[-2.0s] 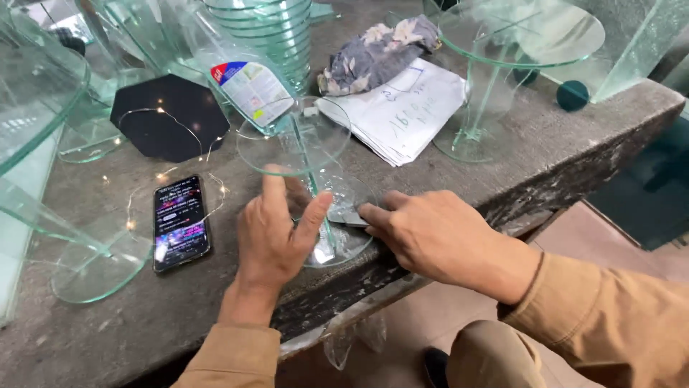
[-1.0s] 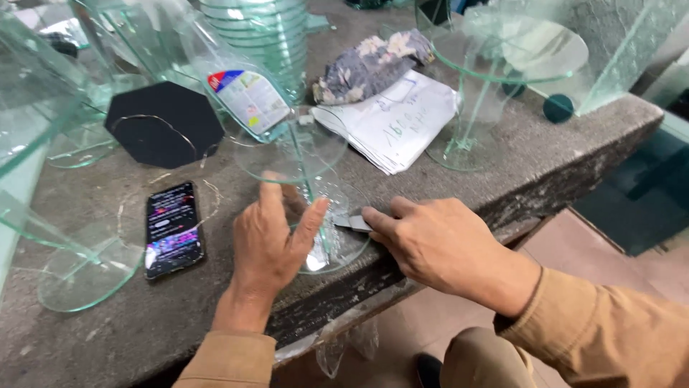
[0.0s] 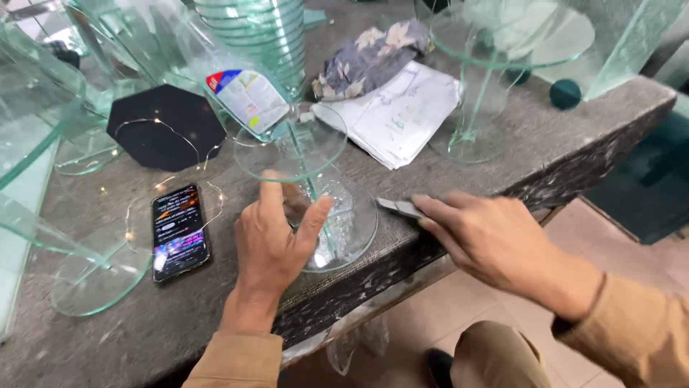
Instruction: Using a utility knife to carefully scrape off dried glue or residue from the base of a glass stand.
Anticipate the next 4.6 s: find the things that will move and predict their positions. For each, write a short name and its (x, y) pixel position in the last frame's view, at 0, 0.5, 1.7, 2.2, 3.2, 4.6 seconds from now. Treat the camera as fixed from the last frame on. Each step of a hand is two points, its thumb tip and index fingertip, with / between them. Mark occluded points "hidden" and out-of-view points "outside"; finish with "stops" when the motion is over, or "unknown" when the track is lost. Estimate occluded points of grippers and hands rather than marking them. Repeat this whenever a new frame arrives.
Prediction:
small round glass stand: (310, 188) (301, 193) (294, 196) (302, 195) (298, 190) (294, 192)
metal utility knife: (415, 211) (402, 261) (351, 242) (370, 240) (357, 239) (345, 243)
left hand: (331, 200)/(295, 200) (313, 187)/(251, 139) (313, 186)/(273, 171) (318, 185)/(268, 153) (314, 181)/(263, 150) (316, 184)/(268, 161)
right hand: (423, 224)/(415, 208) (418, 284)/(383, 231) (356, 257)/(366, 258) (374, 256)/(377, 252) (365, 256)/(369, 250) (341, 249)/(358, 252)

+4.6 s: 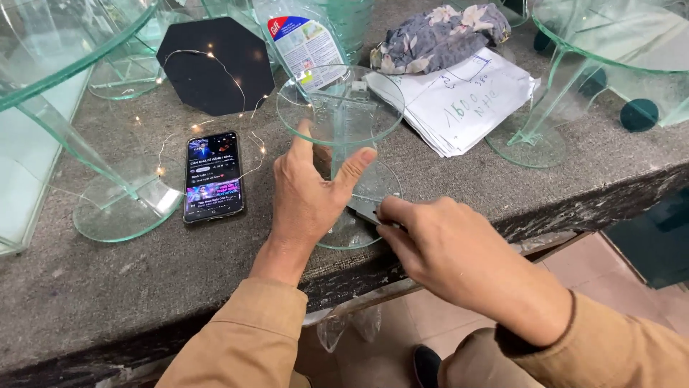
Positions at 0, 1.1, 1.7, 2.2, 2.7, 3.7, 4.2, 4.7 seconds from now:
metal utility knife: (385, 224) (386, 220) (414, 234) (384, 219) (434, 230) (401, 254) (402, 239) (394, 249)
left hand: (372, 156)/(319, 123) (374, 156)/(322, 123) (369, 146)/(320, 147) (327, 136)/(324, 157) (329, 142)/(312, 131) (336, 144)/(326, 157) stops
right hand: (381, 230)/(397, 237) (392, 238)/(405, 237) (415, 252)/(415, 241) (384, 227)/(387, 217) (435, 246)/(427, 233) (399, 251)/(397, 253) (401, 240)/(371, 198) (397, 251)/(360, 209)

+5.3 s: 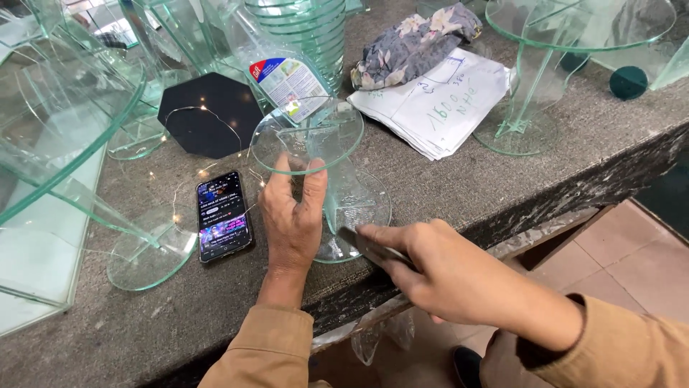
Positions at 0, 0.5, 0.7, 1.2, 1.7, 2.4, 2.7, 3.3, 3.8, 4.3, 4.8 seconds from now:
metal utility knife: (385, 254) (386, 245) (373, 219) (374, 229) (378, 224) (376, 224) (373, 225) (373, 233) (375, 234) (379, 219) (392, 221)
left hand: (320, 165)/(312, 185) (318, 166)/(313, 181) (320, 166)/(311, 183) (319, 165)/(313, 183) (320, 164)/(311, 185) (317, 165)/(310, 183) (317, 165)/(310, 186) (318, 167)/(296, 149) (317, 166)/(312, 182) stops
right hand: (388, 260)/(354, 234) (385, 255)/(353, 230) (398, 235)/(365, 204) (408, 240)/(364, 214) (415, 239)/(369, 209) (412, 241)/(367, 212) (412, 240)/(366, 212) (412, 248)/(363, 223) (394, 246)/(370, 223) (394, 234)/(377, 207) (406, 239)/(389, 211)

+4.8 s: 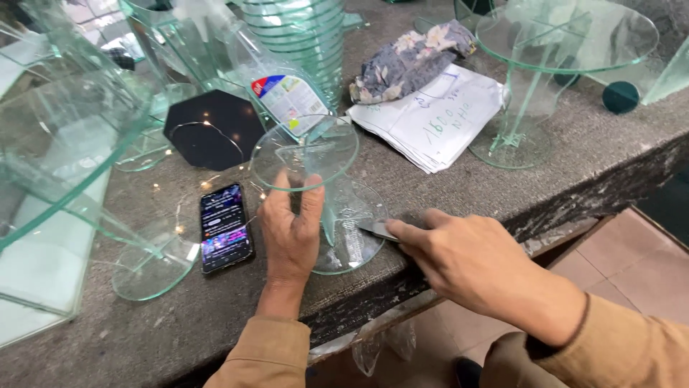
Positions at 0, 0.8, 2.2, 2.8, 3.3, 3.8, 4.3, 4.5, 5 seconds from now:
small round glass stand: (324, 195) (325, 198) (326, 194) (326, 194) (337, 190) (336, 190) (331, 183) stops
metal utility knife: (390, 233) (404, 233) (435, 224) (417, 224) (419, 169) (420, 167) (418, 163) (433, 180) (384, 223)
left hand: (315, 180)/(315, 196) (319, 180)/(313, 199) (321, 181)/(323, 184) (321, 181)/(324, 182) (343, 173)/(327, 197) (360, 181)/(330, 163) (344, 182)/(319, 172) (320, 179)/(317, 169) (313, 169)/(314, 168)
right hand: (403, 251)/(387, 222) (412, 245)/(403, 224) (447, 239)/(437, 214) (428, 242)/(417, 214) (416, 185)/(420, 157) (421, 187)/(426, 152) (420, 182)/(424, 156) (439, 193)/(428, 189) (390, 232)/(384, 227)

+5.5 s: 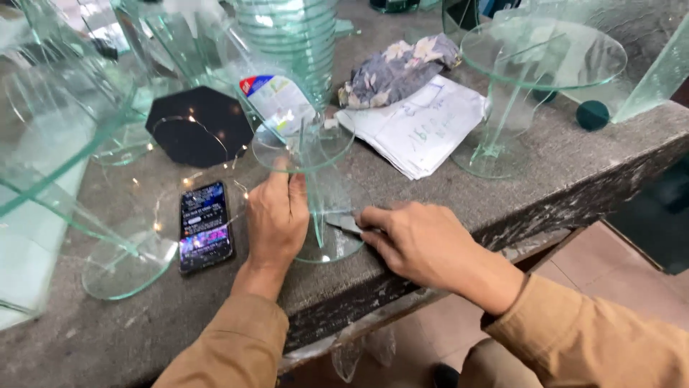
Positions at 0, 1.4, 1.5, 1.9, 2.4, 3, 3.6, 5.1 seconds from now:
metal utility knife: (361, 226) (383, 228) (406, 216) (371, 229) stops
left hand: (296, 170)/(295, 166) (298, 167)/(306, 180) (303, 167)/(304, 178) (297, 165)/(305, 176) (301, 165)/(304, 167) (324, 182)/(297, 154) (323, 172)/(301, 163) (322, 171)/(310, 170)
right hand: (367, 237)/(363, 235) (386, 238)/(379, 231) (415, 226)/(410, 223) (381, 239)/(375, 233) (378, 238)/(376, 235) (379, 236)/(374, 231) (386, 238)/(379, 230) (384, 240)/(377, 234)

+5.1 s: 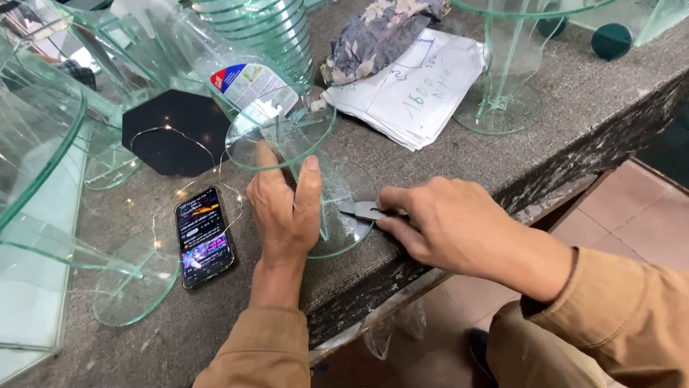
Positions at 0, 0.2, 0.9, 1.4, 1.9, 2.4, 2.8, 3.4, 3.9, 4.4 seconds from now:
metal utility knife: (379, 212) (382, 215) (404, 210) (382, 212) (386, 213) (370, 215) (390, 216) (426, 199) (429, 162) (372, 176)
left hand: (308, 161)/(297, 162) (304, 161)/(297, 160) (313, 162)/(293, 156) (313, 161)/(294, 161) (312, 161)/(290, 159) (312, 163)/(294, 162) (312, 162)/(295, 161) (312, 161)/(296, 162) (317, 163)/(281, 127) (298, 145)/(314, 116)
right hand: (391, 224)/(382, 219) (390, 226)/(380, 220) (405, 224)/(403, 217) (394, 223)/(388, 218) (398, 226)/(389, 217) (378, 224)/(374, 218) (398, 232)/(394, 223) (428, 212)/(425, 205) (442, 165)/(438, 180) (371, 175)/(398, 188)

